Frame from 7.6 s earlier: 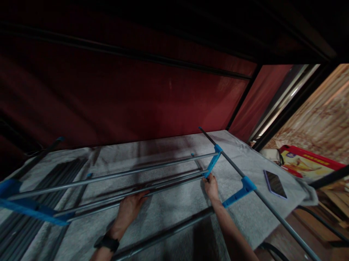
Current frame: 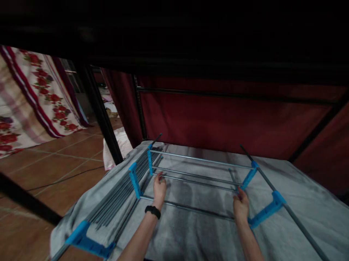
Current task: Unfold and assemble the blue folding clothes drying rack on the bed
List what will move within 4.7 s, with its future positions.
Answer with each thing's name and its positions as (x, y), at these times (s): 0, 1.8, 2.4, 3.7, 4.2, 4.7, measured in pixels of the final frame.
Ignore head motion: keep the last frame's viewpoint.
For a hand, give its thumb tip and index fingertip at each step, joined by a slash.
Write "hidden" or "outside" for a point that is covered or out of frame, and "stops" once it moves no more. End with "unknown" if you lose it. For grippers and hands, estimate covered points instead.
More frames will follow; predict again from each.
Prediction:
left hand: (163, 180)/(162, 173) (184, 206)/(185, 206) (184, 203)/(187, 204) unknown
right hand: (234, 196)/(237, 189) (217, 232)/(211, 225) (215, 234)/(206, 229) unknown

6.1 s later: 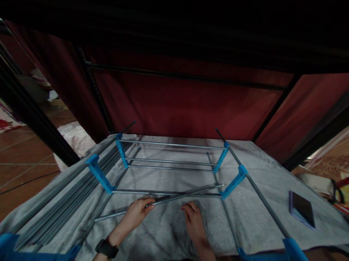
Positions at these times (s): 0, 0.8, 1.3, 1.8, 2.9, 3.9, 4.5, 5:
gray metal rod: (162, 202) (159, 211) (159, 207) (162, 209) (160, 190) (164, 172) (165, 165) (168, 163)
left hand: (153, 204)/(156, 204) (150, 215)/(155, 214) (150, 212)/(156, 209) (153, 214)/(158, 212) (159, 192)/(161, 189) (164, 173)/(166, 171) (165, 166)/(167, 164) (165, 163)/(167, 162)
right hand: (188, 213)/(180, 211) (189, 210)/(184, 211) (189, 210)/(184, 210) (191, 205)/(190, 206) unknown

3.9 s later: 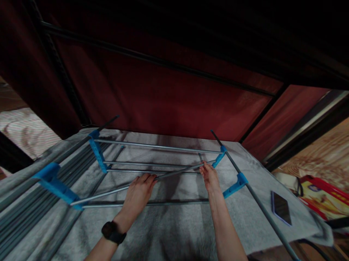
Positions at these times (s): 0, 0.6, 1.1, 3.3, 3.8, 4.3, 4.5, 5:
gray metal rod: (154, 179) (155, 170) (159, 167) (157, 157) (163, 159) stops
left hand: (154, 181)/(157, 177) (155, 172)/(157, 169) (156, 169)/(158, 167) (159, 158)/(163, 156) (157, 162)/(162, 159) (162, 163)/(165, 160) (163, 165)/(168, 161) (127, 180)/(134, 171)
right hand: (204, 163)/(205, 164) (204, 163)/(206, 163) (205, 165)/(206, 166) (215, 166)/(219, 157) (183, 169)/(179, 162) (118, 163)/(113, 158) (107, 162)/(104, 155) (103, 159)/(102, 158)

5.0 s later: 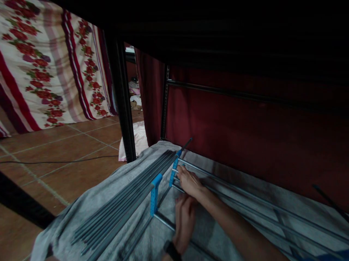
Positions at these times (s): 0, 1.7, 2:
left hand: (191, 204)/(198, 197) (177, 170)/(177, 162) (177, 171)/(178, 162)

